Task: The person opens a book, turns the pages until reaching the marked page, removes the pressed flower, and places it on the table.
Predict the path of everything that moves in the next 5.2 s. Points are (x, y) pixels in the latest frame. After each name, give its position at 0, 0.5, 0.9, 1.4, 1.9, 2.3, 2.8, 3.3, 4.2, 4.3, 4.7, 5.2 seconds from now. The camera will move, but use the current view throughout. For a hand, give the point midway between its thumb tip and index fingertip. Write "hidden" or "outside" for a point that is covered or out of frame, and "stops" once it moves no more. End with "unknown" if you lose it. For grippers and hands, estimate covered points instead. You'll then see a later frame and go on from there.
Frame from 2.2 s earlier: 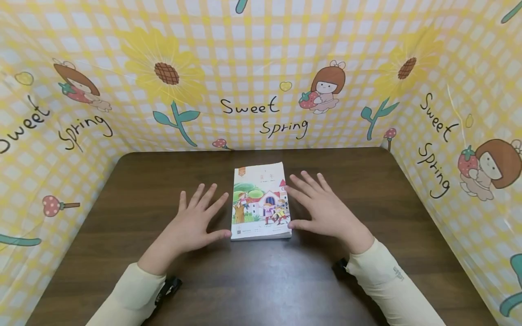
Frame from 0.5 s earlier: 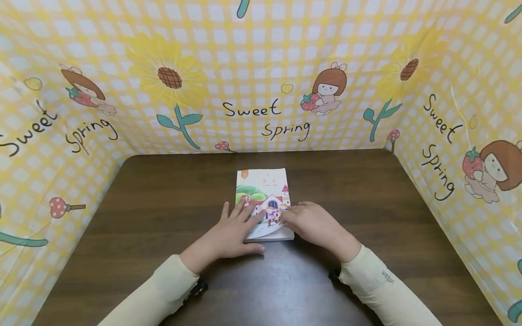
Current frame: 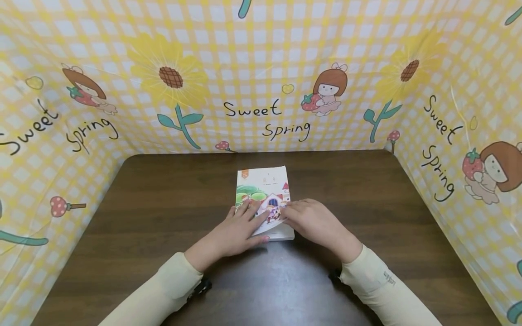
illustrated paperback book: (263, 203) (263, 204) (263, 203) (257, 203) (242, 204) stops
left hand: (261, 223) (257, 221) (249, 208) (228, 211) (222, 220) (222, 225) (221, 224) (244, 229) (230, 207) (230, 209) (229, 215) (237, 224)
right hand: (274, 218) (278, 204) (279, 203) (276, 223) (273, 225) (271, 228) (278, 228) (280, 218) (272, 221) (272, 224) (271, 227) (276, 231)

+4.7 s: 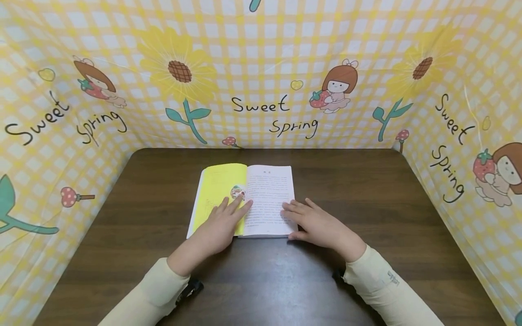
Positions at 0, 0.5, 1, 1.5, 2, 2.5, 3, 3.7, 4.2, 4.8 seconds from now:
left hand: (235, 211) (243, 220) (244, 222) (244, 223) (243, 205) (238, 205) (235, 214) (239, 218) (239, 218) (246, 224)
right hand: (276, 224) (282, 227) (286, 220) (280, 213) (284, 196) (281, 206) (277, 224) (277, 226) (286, 227) (288, 219)

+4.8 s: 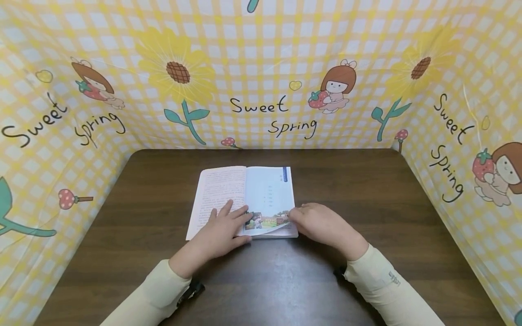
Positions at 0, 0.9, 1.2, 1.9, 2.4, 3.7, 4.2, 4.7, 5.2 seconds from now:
left hand: (245, 225) (244, 223) (243, 209) (233, 210) (231, 217) (244, 224) (246, 228) (242, 214) (233, 202)
right hand: (287, 220) (280, 207) (288, 195) (282, 210) (278, 224) (288, 221) (282, 214) (282, 202) (281, 207)

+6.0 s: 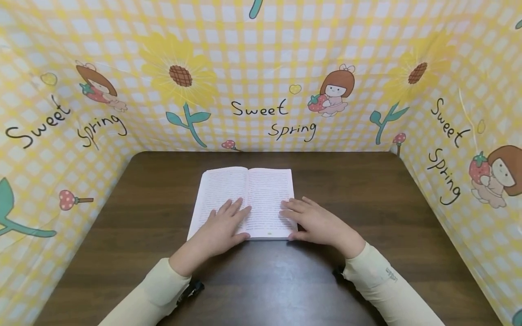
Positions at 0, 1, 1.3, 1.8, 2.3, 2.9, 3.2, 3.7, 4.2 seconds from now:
left hand: (242, 220) (242, 224) (244, 224) (247, 227) (240, 207) (233, 208) (234, 219) (240, 222) (247, 229)
right hand: (276, 224) (280, 229) (286, 227) (282, 214) (280, 202) (278, 225) (279, 227) (287, 229) (288, 219)

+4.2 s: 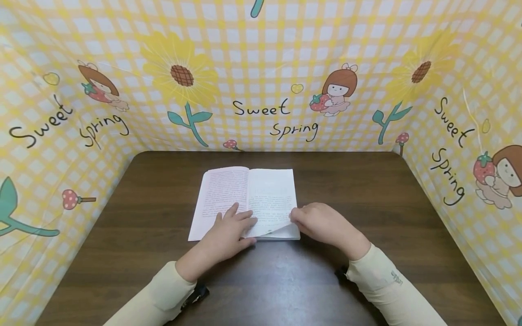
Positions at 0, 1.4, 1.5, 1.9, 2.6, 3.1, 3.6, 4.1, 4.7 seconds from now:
left hand: (248, 229) (235, 209) (234, 212) (232, 217) (236, 220) (244, 223) (248, 233) (246, 224) (237, 202)
right hand: (290, 219) (281, 209) (281, 214) (278, 226) (281, 231) (288, 225) (285, 219) (279, 208) (279, 204)

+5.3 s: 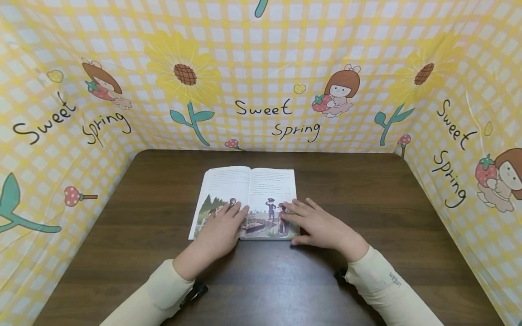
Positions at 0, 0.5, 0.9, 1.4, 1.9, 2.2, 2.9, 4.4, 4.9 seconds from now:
left hand: (236, 215) (240, 220) (240, 220) (247, 224) (250, 229) (248, 226) (239, 204) (242, 221) (242, 220)
right hand: (277, 227) (279, 228) (286, 229) (288, 220) (283, 216) (280, 214) (283, 200) (282, 231) (290, 226)

